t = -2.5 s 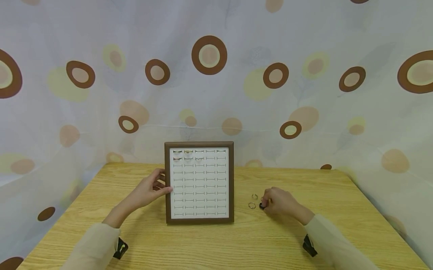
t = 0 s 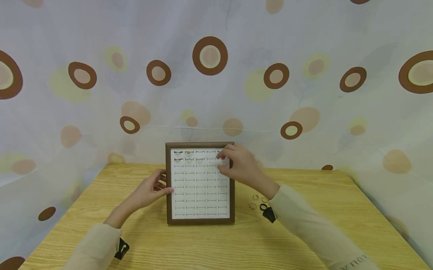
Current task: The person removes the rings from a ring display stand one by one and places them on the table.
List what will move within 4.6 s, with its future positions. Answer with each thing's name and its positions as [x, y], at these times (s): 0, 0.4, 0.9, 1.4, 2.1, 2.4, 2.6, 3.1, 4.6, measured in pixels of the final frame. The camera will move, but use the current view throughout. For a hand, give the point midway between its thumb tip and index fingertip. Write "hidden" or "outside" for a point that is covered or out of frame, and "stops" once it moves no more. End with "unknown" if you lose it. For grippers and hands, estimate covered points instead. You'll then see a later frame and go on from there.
thin silver ring: [200, 160] [200, 160] [200, 160] [199, 159] [200, 160] [200, 160] [200, 159] [211, 159] [272, 188]
right hand: [223, 162] [210, 160] [205, 159] [205, 158] [205, 158] [205, 159] [205, 159] [217, 159] [275, 188]

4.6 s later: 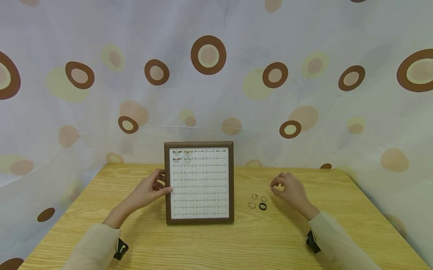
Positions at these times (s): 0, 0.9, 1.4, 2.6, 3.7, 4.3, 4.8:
thin silver ring: [271, 187] [270, 199] stops
right hand: [274, 187] [274, 197] [274, 197] [257, 166] [215, 161] [197, 159] [195, 159]

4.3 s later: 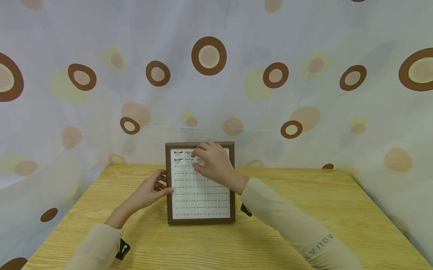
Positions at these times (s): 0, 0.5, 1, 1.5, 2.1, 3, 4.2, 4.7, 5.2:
silver ring: [189, 160] [189, 160] [189, 160] [189, 160] [188, 160] [205, 164] [269, 190] [271, 202] [272, 206]
right hand: [198, 159] [196, 159] [195, 159] [194, 159] [195, 159] [212, 164] [272, 189] [274, 200] [275, 204]

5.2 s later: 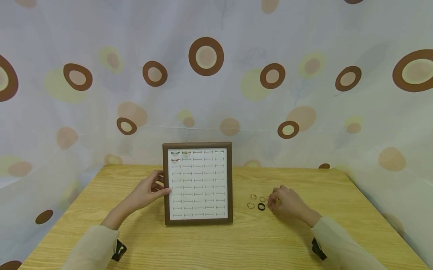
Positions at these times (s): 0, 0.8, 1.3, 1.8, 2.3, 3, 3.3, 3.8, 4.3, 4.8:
right hand: [272, 204] [269, 193] [254, 171] [233, 161] [216, 159] [194, 155] stops

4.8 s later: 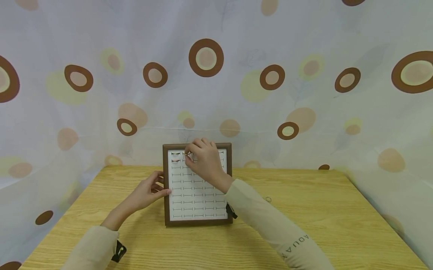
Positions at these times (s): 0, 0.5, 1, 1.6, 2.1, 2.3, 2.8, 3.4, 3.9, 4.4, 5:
gold ring: [186, 154] [186, 155] [204, 160] [246, 172] [269, 188] [273, 194] [276, 203] stops
right hand: [193, 153] [193, 155] [210, 159] [250, 172] [273, 188] [276, 193] [280, 200] [279, 202] [276, 190] [261, 176] [235, 167]

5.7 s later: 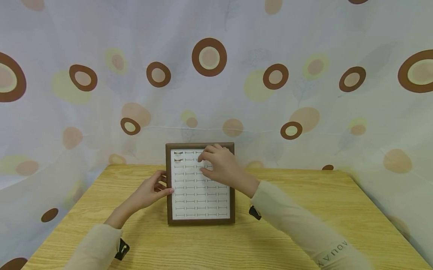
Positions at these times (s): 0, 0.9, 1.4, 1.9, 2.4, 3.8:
reddish ring: [179, 160] [179, 160] [178, 161] [178, 161] [178, 161] [192, 164]
right hand: [205, 164] [185, 161] [185, 160] [184, 159] [185, 160] [200, 163]

